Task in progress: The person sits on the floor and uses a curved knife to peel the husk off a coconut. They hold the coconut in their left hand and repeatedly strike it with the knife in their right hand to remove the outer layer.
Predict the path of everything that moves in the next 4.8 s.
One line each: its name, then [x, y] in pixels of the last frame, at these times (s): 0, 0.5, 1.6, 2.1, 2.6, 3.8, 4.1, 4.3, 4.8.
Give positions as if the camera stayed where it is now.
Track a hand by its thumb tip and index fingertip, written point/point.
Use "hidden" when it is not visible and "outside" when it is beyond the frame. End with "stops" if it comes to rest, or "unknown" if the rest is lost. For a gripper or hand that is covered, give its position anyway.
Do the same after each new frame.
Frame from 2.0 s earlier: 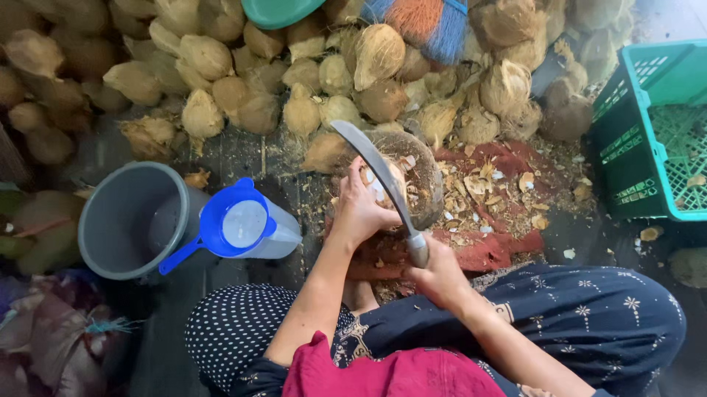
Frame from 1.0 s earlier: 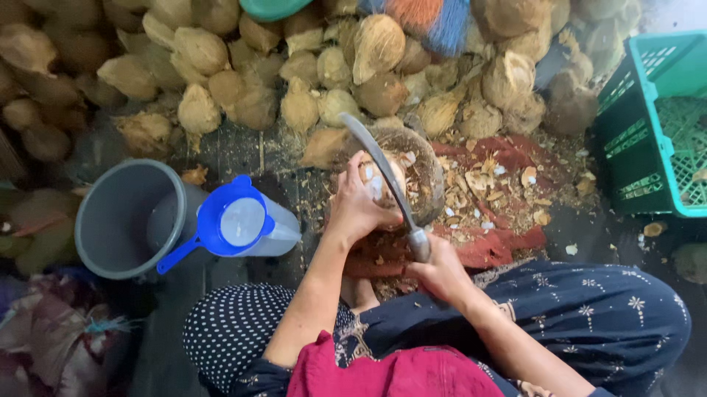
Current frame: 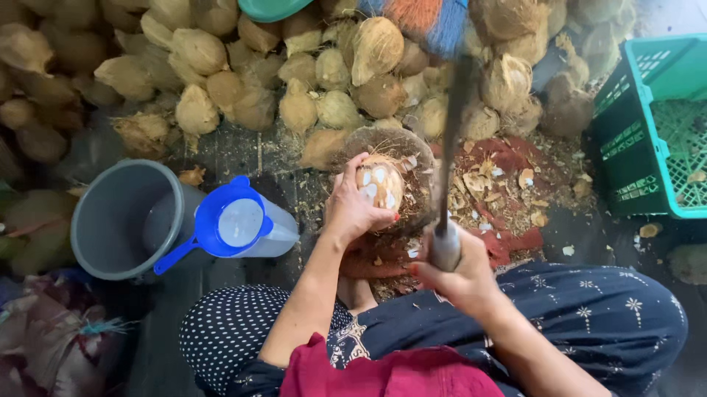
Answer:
curved knife: [446, 176] [414, 196] [414, 197] [422, 204] [419, 204] [424, 205] [423, 203] [388, 195] [437, 194]
partly peeled coconut with white patches: [378, 184] [381, 184] [381, 181] [381, 181] [382, 181] [386, 186] [387, 187] [391, 182] [393, 181]
left hand: [397, 219]/[366, 156] [402, 221]/[370, 155] [396, 209]/[376, 159] [389, 212]/[374, 156] [392, 211]/[378, 159] [389, 211]/[387, 167] [401, 217]/[373, 166] [405, 194]/[379, 163] [389, 208]/[376, 153]
right hand: [403, 271]/[417, 261] [405, 267]/[413, 252] [415, 259]/[413, 248] [412, 254]/[417, 251] [414, 261]/[419, 253] [412, 260]/[421, 255] [416, 265]/[423, 257] [410, 265]/[421, 246] [428, 256]/[429, 247]

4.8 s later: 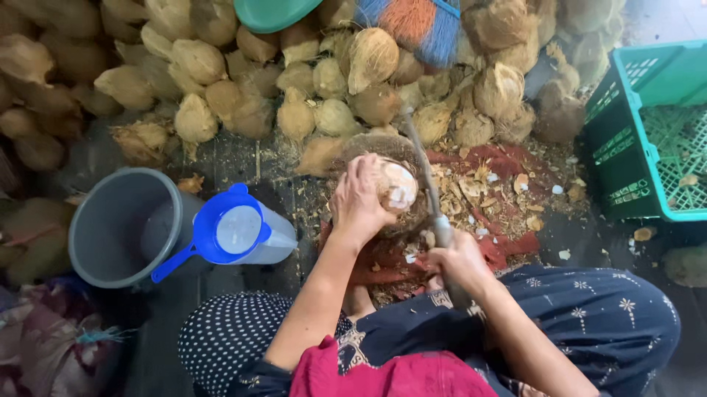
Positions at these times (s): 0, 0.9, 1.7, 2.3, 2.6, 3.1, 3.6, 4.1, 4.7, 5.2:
curved knife: [433, 198] [428, 201] [422, 200] [419, 201] [430, 182] [452, 137] [421, 169] [422, 176] [417, 168] [407, 170]
partly peeled coconut with white patches: [390, 186] [386, 184] [386, 184] [382, 183] [383, 170] [393, 161] [387, 153] stops
left hand: [386, 213]/[373, 159] [396, 214]/[367, 163] [406, 212]/[380, 166] [394, 207]/[377, 163] [405, 195]/[372, 154] [409, 188]/[389, 138] [391, 184]/[383, 132] stops
right hand: [425, 260]/[426, 251] [413, 258]/[419, 254] [410, 256]/[415, 253] [408, 258]/[415, 251] [433, 234]/[429, 226] [419, 227]/[440, 215] [410, 242]/[415, 225] [409, 223]/[415, 219] [408, 218]/[414, 213] [396, 221]/[403, 212]

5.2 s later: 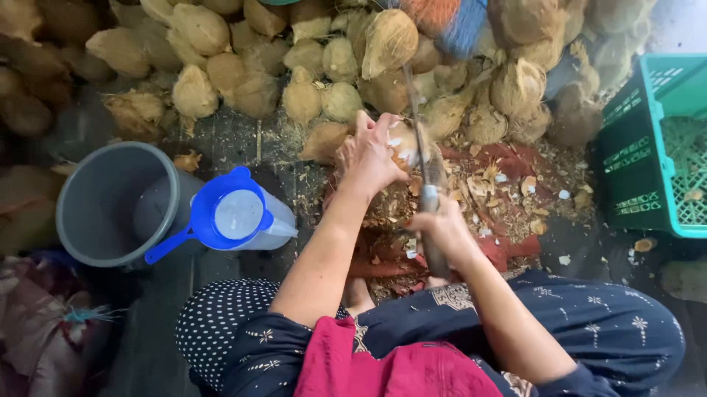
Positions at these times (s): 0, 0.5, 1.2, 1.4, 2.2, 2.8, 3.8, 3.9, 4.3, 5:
curved knife: [423, 169] [463, 140] [476, 145] [426, 181] [444, 155] [488, 147] [427, 192] [428, 197] [482, 183] [431, 182]
partly peeled coconut with white patches: [398, 146] [393, 152] [392, 155] [391, 152] [390, 154] [391, 154] [386, 154] [390, 155] [398, 153] [392, 151]
left hand: [401, 180]/[396, 123] [405, 183]/[385, 129] [405, 184]/[387, 132] [403, 184]/[382, 131] [402, 187]/[383, 130] [402, 186]/[383, 130] [408, 177]/[370, 132] [409, 186]/[374, 128] [411, 184]/[387, 123] [413, 185]/[375, 130]
right hand: [407, 222]/[415, 212] [440, 236]/[449, 216] [430, 228]/[445, 217] [414, 233]/[420, 231] [429, 233]/[437, 225] [432, 237]/[446, 227] [409, 244]/[417, 242] [415, 251]/[421, 248] [431, 229]/[450, 224] [428, 250]/[430, 246]

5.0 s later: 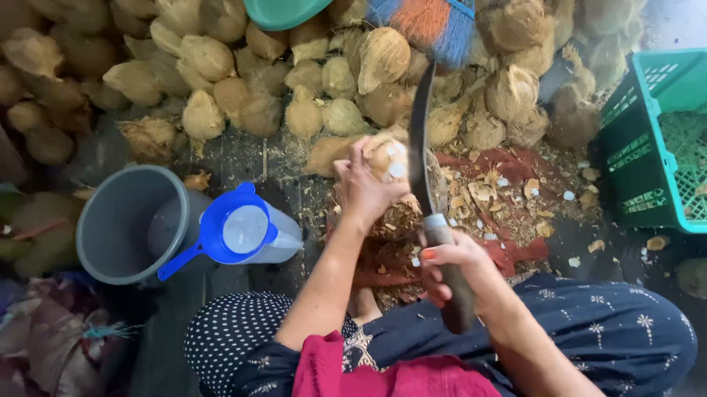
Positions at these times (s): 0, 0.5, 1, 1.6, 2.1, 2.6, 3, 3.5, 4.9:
curved knife: [421, 187] [429, 184] [412, 181] [444, 200] [504, 167] [434, 204] [429, 205] [425, 189] [412, 186]
partly peeled coconut with white patches: [386, 160] [388, 161] [386, 166] [401, 167] [397, 172] [391, 174] [396, 165] [392, 165] [384, 168]
left hand: [408, 192]/[368, 141] [414, 195]/[365, 140] [414, 205]/[367, 139] [417, 198]/[391, 143] [409, 204]/[382, 146] [408, 205]/[382, 145] [419, 197]/[380, 140] [417, 186]/[370, 143] [403, 181]/[391, 176]
right hand: [421, 253]/[425, 249] [411, 244]/[418, 232] [410, 244]/[418, 229] [424, 232]/[429, 225] [448, 255]/[456, 245] [426, 252]/[429, 244] [419, 255]/[426, 243] [413, 240]/[422, 228] [404, 249]/[411, 233]

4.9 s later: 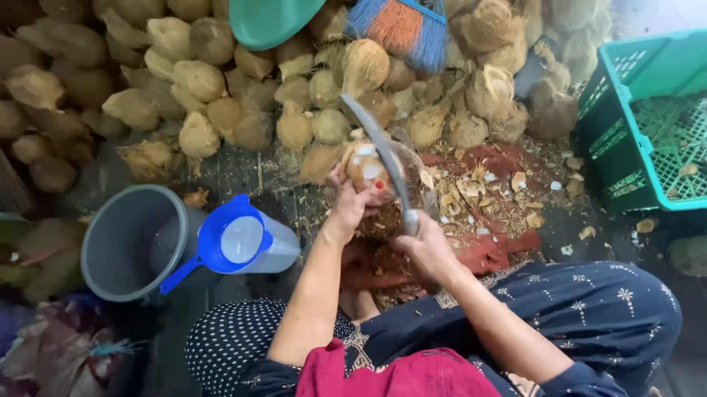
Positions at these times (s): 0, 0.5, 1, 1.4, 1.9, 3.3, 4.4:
curved knife: [398, 183] [415, 186] [399, 180] [418, 190] [447, 156] [418, 192] [432, 162]
partly peeled coconut with white patches: [369, 168] [372, 173] [373, 172] [370, 180] [384, 164] stops
left hand: [387, 178]/[377, 174] [381, 185]/[353, 168] [391, 181]/[370, 167] [394, 188]/[343, 163] [401, 195]/[384, 139] [402, 197]/[371, 146] [395, 198]/[385, 145]
right hand: [394, 244]/[401, 228] [404, 249]/[411, 236] [394, 247]/[408, 237] [410, 235]/[420, 235] [430, 228]/[439, 223] [410, 237]/[415, 234] [419, 237]/[426, 223]

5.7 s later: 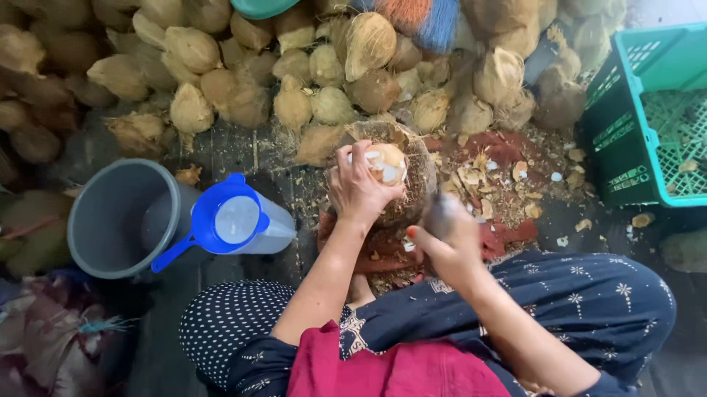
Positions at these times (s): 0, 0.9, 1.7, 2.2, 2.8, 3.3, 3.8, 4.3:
curved knife: [433, 190] [415, 184] [419, 178] [417, 176] [442, 178] [411, 188] [424, 185] [437, 175]
left hand: [400, 187]/[368, 145] [398, 186]/[360, 143] [410, 184]/[379, 142] [401, 187]/[374, 147] [399, 193]/[369, 151] [396, 190]/[366, 148] [407, 193]/[381, 134] [395, 201]/[389, 144]
right hand: [408, 238]/[419, 227] [406, 236]/[411, 236] [412, 234]/[416, 231] [417, 223]/[422, 228] [429, 257]/[437, 245] [409, 239]/[414, 239] [417, 246]/[420, 238] [431, 232]/[436, 228]

